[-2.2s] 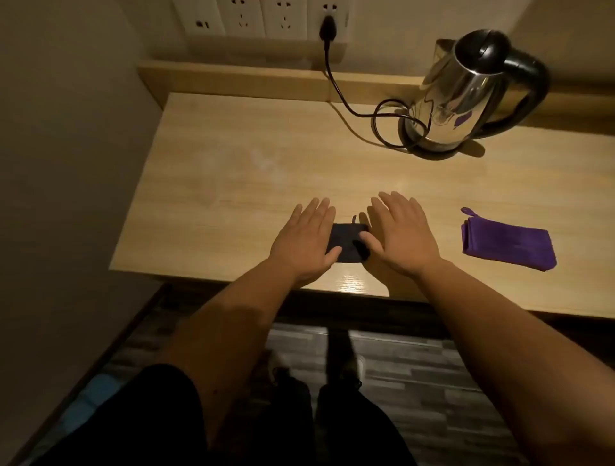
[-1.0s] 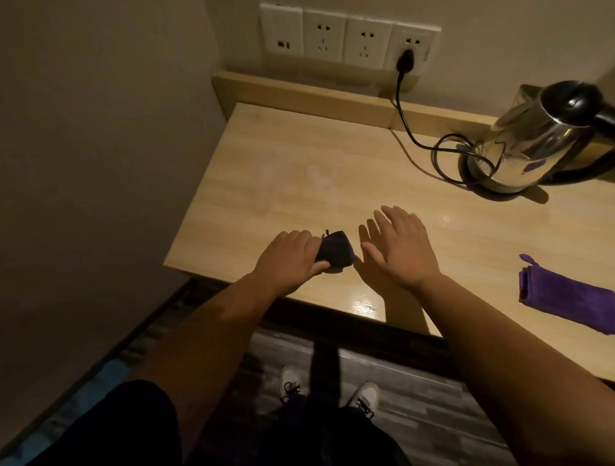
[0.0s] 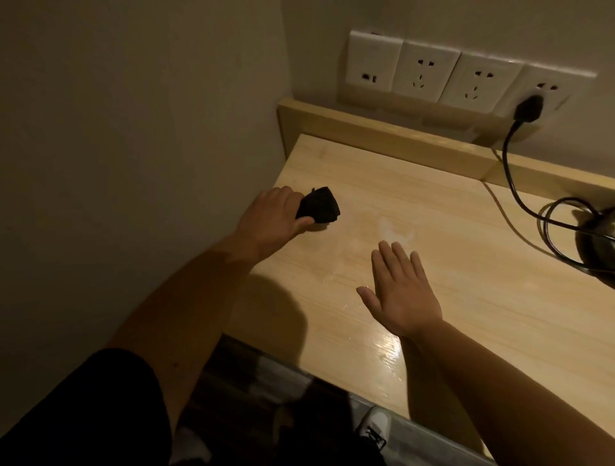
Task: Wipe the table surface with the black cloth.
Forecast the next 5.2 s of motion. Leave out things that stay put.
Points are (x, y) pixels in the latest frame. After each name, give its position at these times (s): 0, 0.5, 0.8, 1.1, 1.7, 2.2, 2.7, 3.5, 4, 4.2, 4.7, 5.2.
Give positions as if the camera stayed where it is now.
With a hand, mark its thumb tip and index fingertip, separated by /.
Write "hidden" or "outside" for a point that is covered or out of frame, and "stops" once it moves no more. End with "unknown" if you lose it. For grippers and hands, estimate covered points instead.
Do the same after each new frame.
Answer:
black cloth: (309, 206) (334, 154) (334, 158) (319, 197) (272, 318) (305, 245) (377, 177) (333, 310) (326, 345) (324, 359) (376, 261) (424, 198)
left hand: (309, 216)/(297, 205) (331, 161)/(332, 140) (331, 170)/(335, 143) (314, 210)/(320, 182) (266, 338)/(268, 298) (299, 254)/(300, 229) (375, 189)/(380, 162) (326, 322)/(335, 288) (323, 361)/(330, 318) (324, 382)/(329, 331) (368, 266)/(374, 239) (421, 215)/(427, 192)
right hand: (361, 285)/(376, 249) (362, 286)/(379, 254) (362, 288)/(379, 255) (361, 286)/(378, 253) (363, 287)/(378, 251) (416, 285)/(435, 261) (414, 284)/(435, 258) (414, 287)/(435, 259) (419, 312)/(438, 286) (419, 316)/(438, 291) (447, 311)/(466, 283) (446, 312)/(465, 283)

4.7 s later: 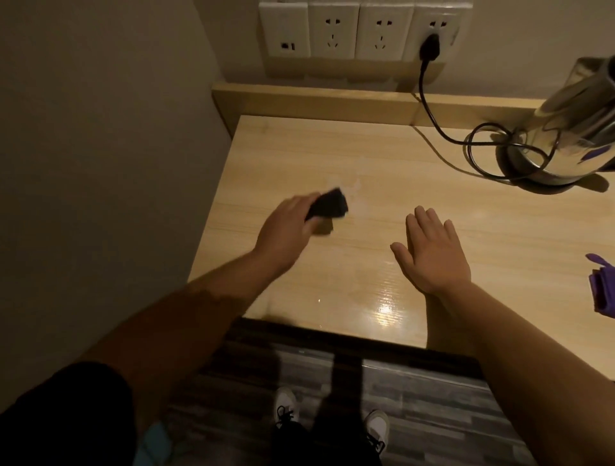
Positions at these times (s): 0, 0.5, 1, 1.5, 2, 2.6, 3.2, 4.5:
black cloth: (322, 207) (360, 150) (347, 249) (348, 304) (350, 318) (409, 196) (437, 202) (478, 227)
left hand: (317, 214)/(318, 189) (362, 165)/(364, 144) (350, 268)/(357, 242) (354, 328)/(361, 300) (337, 342)/(361, 316) (392, 203)/(410, 180) (438, 218)/(442, 193) (463, 234)/(480, 210)
right hand: (397, 241)/(411, 216) (397, 243)/(411, 216) (415, 244)/(410, 225) (447, 272)/(450, 268) (462, 284)/(466, 266) (484, 276)/(487, 252) (482, 277)/(489, 251) (541, 293)/(536, 269)

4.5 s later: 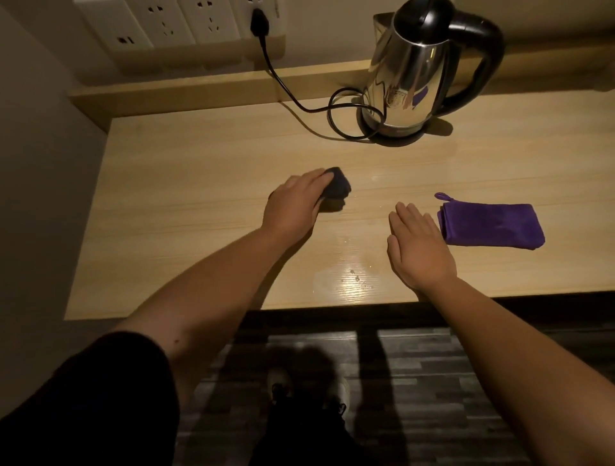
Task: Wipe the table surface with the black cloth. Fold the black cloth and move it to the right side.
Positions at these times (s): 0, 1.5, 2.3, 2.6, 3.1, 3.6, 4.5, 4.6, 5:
black cloth: (330, 186) (355, 290) (364, 295) (399, 285) (501, 253) (572, 212) (572, 225) (576, 225) (601, 219)
left hand: (317, 195)/(328, 170) (348, 324)/(377, 285) (346, 324)/(355, 310) (368, 302)/(375, 289) (493, 267)/(495, 262) (581, 218)/(583, 211) (586, 261)/(574, 233) (585, 260)/(574, 232) (519, 249)/(502, 209)
right hand: (393, 236)/(394, 215) (406, 279)/(397, 259) (396, 323)/(393, 308) (459, 311)/(450, 298) (591, 265)/(580, 258) outside outside outside (579, 230)/(555, 208)

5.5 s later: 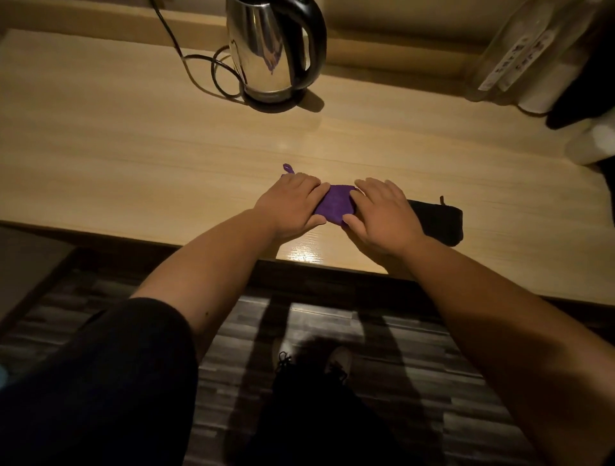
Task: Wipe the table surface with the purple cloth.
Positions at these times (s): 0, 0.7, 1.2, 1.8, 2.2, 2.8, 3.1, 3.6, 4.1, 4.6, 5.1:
purple cloth: (332, 203) (150, 217) (30, 192) (15, 129) (1, 94) (37, 42) (33, 48) outside outside (69, 49) (57, 85)
left hand: (326, 216)/(323, 185) (147, 230)/(133, 219) (24, 205)/(13, 193) (10, 140)/(1, 130) outside (32, 50)/(38, 27) (29, 59)/(41, 39) outside outside (64, 59)/(69, 35) (57, 100)/(67, 78)
right hand: (346, 213)/(352, 192) (191, 201)/(198, 179) (71, 169)/(92, 148) (51, 116)/(75, 100) (44, 111)/(76, 90) (57, 116)/(86, 96) (56, 116)/(86, 96) (51, 116)/(82, 95) (53, 120)/(83, 100) (105, 115)/(134, 97) (102, 117)/(131, 97)

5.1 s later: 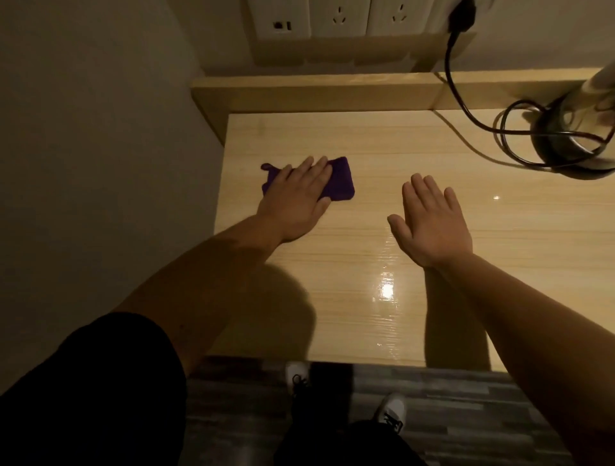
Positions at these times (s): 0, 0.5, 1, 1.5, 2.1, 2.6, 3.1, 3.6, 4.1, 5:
purple cloth: (324, 180) (326, 313) (333, 319) (387, 137) (388, 303) (411, 363) (436, 159) (442, 219) (453, 356) (500, 186)
left hand: (327, 197)/(325, 167) (333, 338)/(326, 295) (322, 336)/(329, 297) (388, 154)/(387, 123) (395, 329)/(391, 290) (393, 381)/(413, 345) (415, 172)/(432, 145) (449, 238)/(444, 206) (457, 386)/(452, 339) (507, 205)/(502, 172)
right hand: (394, 213)/(409, 181) (406, 261)/(418, 224) (466, 256)/(483, 231) (464, 257)/(484, 224) (468, 259)/(482, 228) (537, 267)/(546, 248) (524, 262)/(542, 232) (523, 262)/(540, 231) (529, 265)/(543, 233) (573, 259)/(575, 228)

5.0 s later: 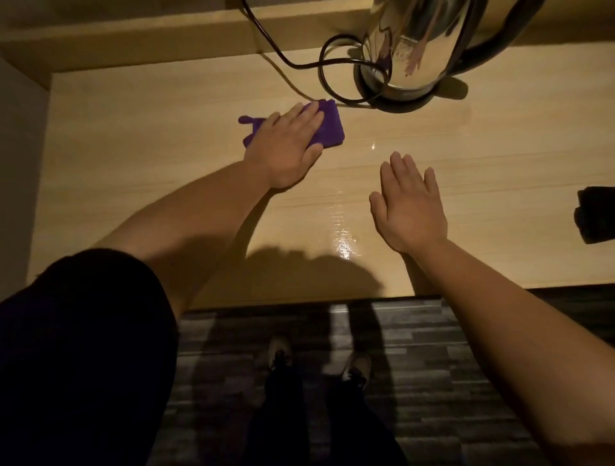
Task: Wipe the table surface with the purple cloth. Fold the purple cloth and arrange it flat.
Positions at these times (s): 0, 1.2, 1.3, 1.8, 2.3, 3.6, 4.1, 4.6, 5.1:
purple cloth: (314, 126) (351, 179) (370, 126) (382, 156) (377, 288) (386, 282) (465, 248) (539, 179) (519, 213)
left hand: (319, 144)/(318, 111) (336, 197)/(346, 163) (357, 146)/(370, 117) (391, 174)/(389, 139) (384, 319)/(390, 270) (348, 273)/(350, 260) (429, 247)/(425, 232) (493, 185)/(500, 175) (477, 242)/(469, 230)
right hand: (377, 191)/(388, 162) (446, 201)/(458, 173) (446, 201)/(456, 172) (449, 200)/(456, 171) (455, 227)/(449, 202) (435, 283)/(422, 249) (512, 247)/(498, 235) (584, 182)/(578, 174) (556, 242)/(547, 230)

